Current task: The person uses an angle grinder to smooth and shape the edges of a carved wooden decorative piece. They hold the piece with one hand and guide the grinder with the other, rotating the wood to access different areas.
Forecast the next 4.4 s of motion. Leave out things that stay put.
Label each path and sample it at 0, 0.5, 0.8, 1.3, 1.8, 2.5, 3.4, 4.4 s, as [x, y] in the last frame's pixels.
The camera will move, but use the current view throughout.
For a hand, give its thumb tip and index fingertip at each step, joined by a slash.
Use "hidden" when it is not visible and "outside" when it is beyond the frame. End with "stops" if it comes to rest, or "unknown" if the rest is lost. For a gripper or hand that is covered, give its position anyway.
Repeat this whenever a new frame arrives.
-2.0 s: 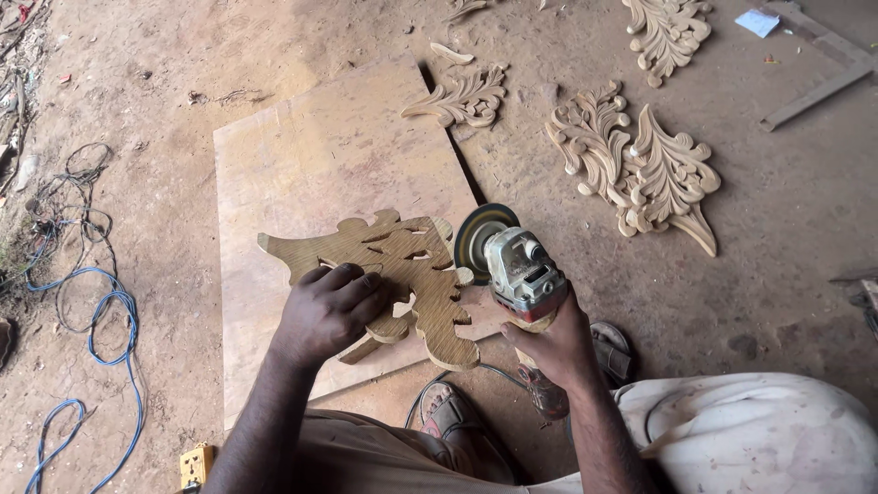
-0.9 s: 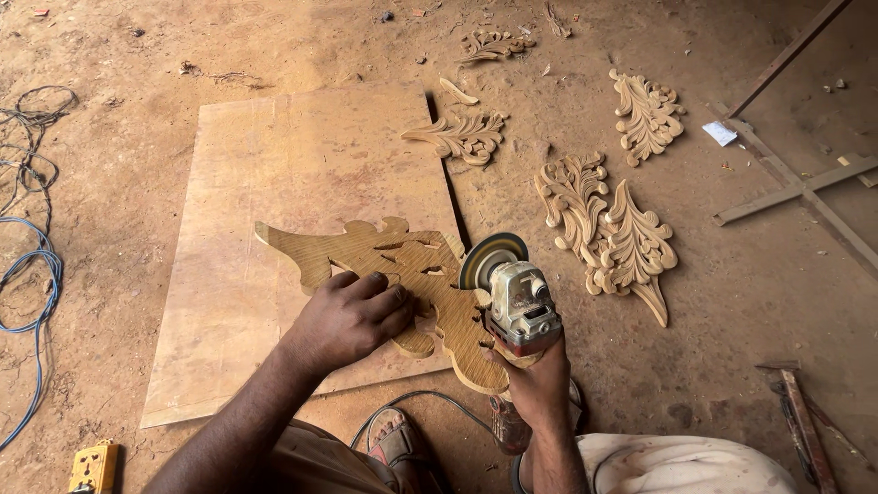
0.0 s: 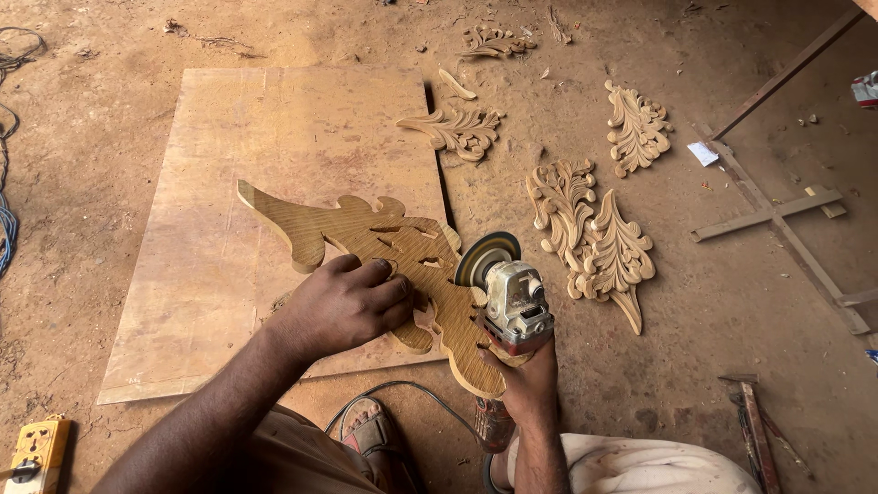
angle grinder: [514, 321] [515, 325] [516, 325] [521, 328] [509, 330] [485, 324] [487, 330] [474, 341]
carved wooden leaf ornament: [387, 263] [382, 256] [385, 252] [387, 254] [385, 265] [368, 249] [364, 247] [372, 249]
left hand: [393, 310]/[402, 303] [398, 313]/[401, 307] [396, 307]/[400, 303] [379, 306]/[395, 296] [363, 276]/[378, 269] [363, 287]/[372, 276] [360, 278]/[359, 271] [348, 268]/[353, 260]
right hand: [481, 354]/[512, 319] [488, 356]/[515, 326] [484, 351]/[516, 322] [489, 356]/[517, 315] [476, 352]/[507, 317] [455, 354]/[497, 326] [462, 357]/[488, 314] [464, 357]/[464, 313]

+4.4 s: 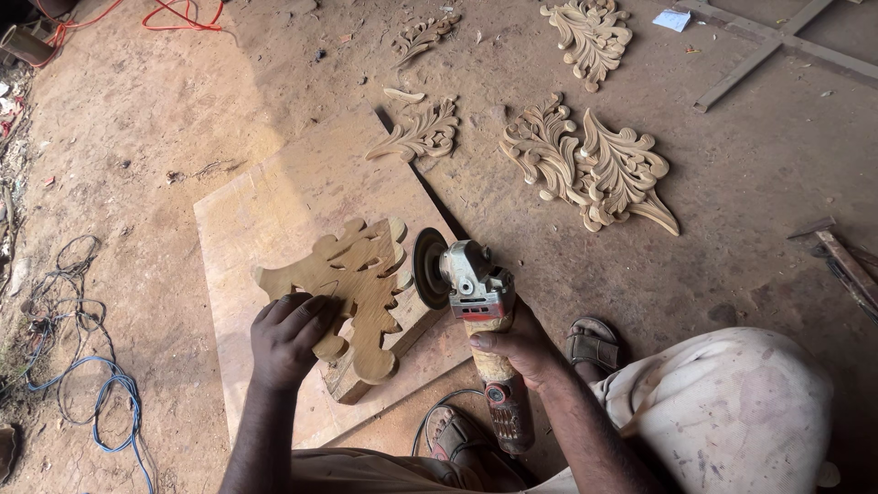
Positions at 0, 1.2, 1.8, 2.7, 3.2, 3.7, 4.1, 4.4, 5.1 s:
angle grinder: [486, 322] [475, 319] [471, 322] [516, 292] [479, 298] [467, 305] [463, 304] [469, 302] [463, 306]
carved wooden leaf ornament: [348, 285] [344, 345] [334, 346] [308, 291] [343, 266] [366, 278] [371, 280] [368, 277] [381, 282]
left hand: [336, 312]/[335, 304] [343, 256]/[353, 281] [334, 259]/[342, 279] [278, 271]/[263, 274] [325, 273]/[322, 267] [370, 281]/[366, 275] [365, 281]/[357, 279] [345, 277]/[338, 278] [375, 285]/[367, 285]
right hand: [476, 343]/[469, 299] [465, 348]/[458, 295] [469, 348]/[455, 310] [499, 311]/[506, 276] [459, 322]/[486, 280] [449, 331]/[482, 293] [449, 336]/[483, 301] [455, 333]/[489, 301] [448, 340]/[485, 304]

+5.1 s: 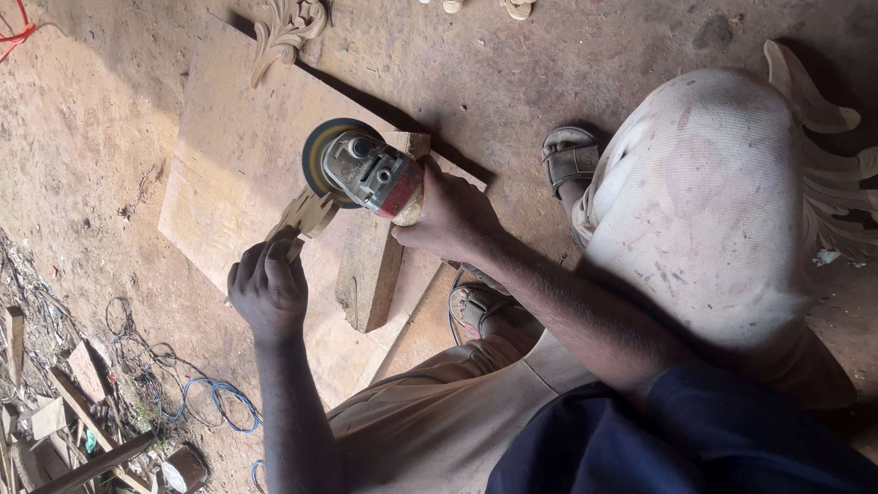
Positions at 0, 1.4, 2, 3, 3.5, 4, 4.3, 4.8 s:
angle grinder: [392, 189] [392, 189] [387, 187] [404, 179] [418, 174] [425, 173] [420, 173] [437, 166]
carved wooden leaf ornament: [296, 228] [289, 230] [292, 234] [302, 230] [318, 244] [316, 259] [295, 242] [311, 284]
left hand: [293, 234]/[284, 242] [283, 235]/[277, 241] [295, 236]/[285, 242] [296, 235]/[287, 241] [276, 251]/[270, 251] [277, 264]/[270, 265] [265, 261]/[255, 259] [242, 278]/[248, 265]
right hand: [400, 234]/[416, 169] [401, 235]/[417, 170] [404, 232]/[420, 174] [416, 222]/[431, 167] [422, 216]/[434, 148] [424, 210]/[434, 150] [419, 212]/[423, 152] [425, 194]/[408, 157]

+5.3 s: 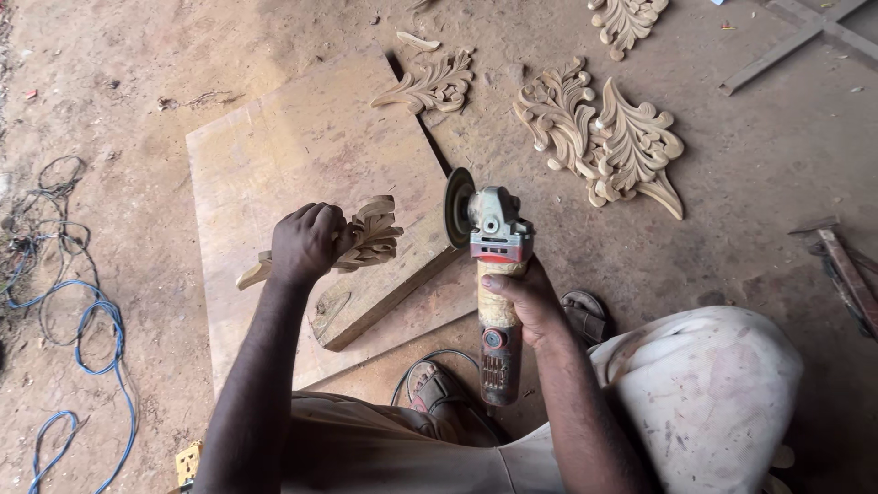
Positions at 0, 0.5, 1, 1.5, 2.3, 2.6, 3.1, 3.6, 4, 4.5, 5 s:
angle grinder: [498, 274] [481, 284] [490, 282] [501, 277] [513, 268] [521, 268] [510, 266] [516, 271] [517, 270] [528, 264] [533, 263]
carved wooden leaf ornament: [343, 242] [377, 246] [356, 240] [371, 239] [385, 247] [367, 227] [353, 203] [359, 194] [356, 196] [359, 207] [362, 218]
left hand: [348, 222]/[337, 222] [377, 231]/[363, 223] [368, 219]/[358, 216] [365, 216]/[351, 217] [379, 234]/[375, 228] [378, 214]/[376, 212] [381, 202]/[388, 192] [387, 203]/[393, 193] [385, 201]/[399, 188] [405, 209]/[420, 195] [410, 211]/[424, 192]
right hand: [488, 281]/[490, 254] [473, 294]/[468, 266] [483, 292]/[477, 266] [491, 286]/[487, 265] [501, 272]/[504, 251] [503, 271]/[511, 244] [489, 283]/[497, 236] [501, 278]/[505, 253] [503, 274]/[508, 246] [507, 278]/[517, 238] [509, 273]/[522, 238]

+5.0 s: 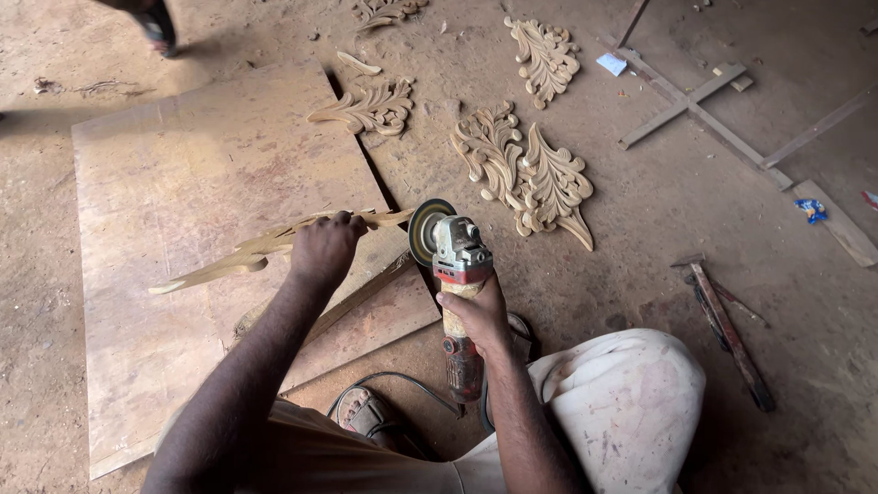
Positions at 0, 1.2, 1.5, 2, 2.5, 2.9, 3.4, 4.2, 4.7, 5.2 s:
angle grinder: [461, 290] [488, 300] [489, 300] [487, 297] [479, 293] [484, 306] [487, 315] [461, 313] [469, 309] [453, 323]
carved wooden leaf ornament: [295, 240] [276, 297] [276, 297] [276, 297] [276, 297] [276, 297] [275, 287] [275, 297] [275, 296] [266, 322]
left hand: [346, 236]/[360, 220] [426, 410]/[445, 352] [444, 379]/[469, 364] [440, 382]/[462, 368] [440, 380]/[457, 367] [413, 335]/[405, 302] [302, 310]/[300, 286] [287, 273]/[279, 279] [272, 299]/[251, 274] [287, 306]/[283, 309]
right hand: [441, 298]/[451, 267] [500, 285]/[479, 284] [504, 285]/[479, 287] [506, 281]/[483, 280] [498, 276]/[477, 276] [503, 280]/[483, 280] [504, 286]/[482, 288] [468, 294]/[460, 291] [472, 289]/[465, 284] [440, 315]/[446, 301]

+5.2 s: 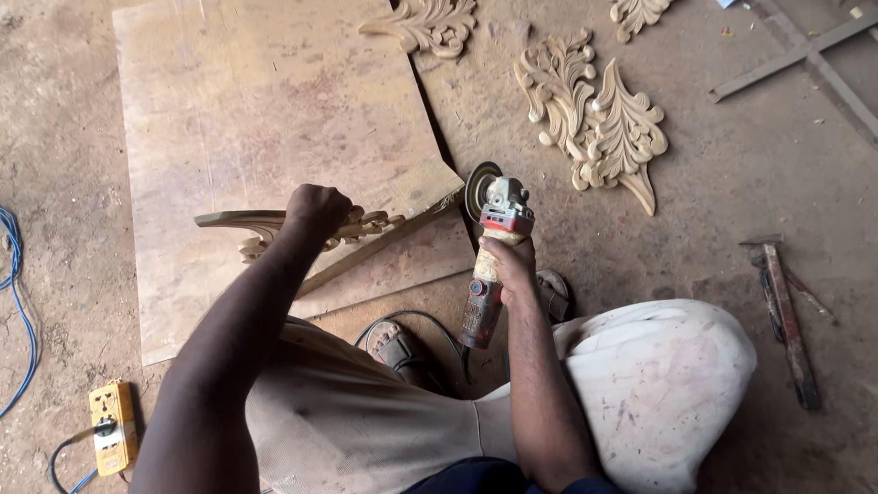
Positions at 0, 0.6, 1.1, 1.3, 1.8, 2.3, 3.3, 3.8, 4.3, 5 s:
angle grinder: [495, 250] [456, 267] [446, 265] [446, 265] [446, 266] [451, 283] [457, 285] [446, 262] stops
carved wooden leaf ornament: [313, 228] [305, 230] [313, 232] [314, 232] [306, 235] [295, 245] [300, 246] [326, 243] [328, 240] [341, 236]
left hand: [333, 214]/[330, 217] [339, 226]/[336, 224] [350, 233]/[346, 232] [353, 232]/[348, 232] [342, 233]/[342, 229] [329, 229]/[323, 232] [325, 236]/[331, 231] [352, 239]/[352, 241] [352, 242]/[354, 240] [376, 238]/[374, 240]
right hand: [482, 239]/[490, 226] [441, 277]/[469, 256] [434, 282]/[463, 259] [434, 282]/[461, 259] [433, 281]/[462, 258] [434, 276]/[440, 266] [441, 282]/[454, 269] [437, 278]/[466, 254] stops

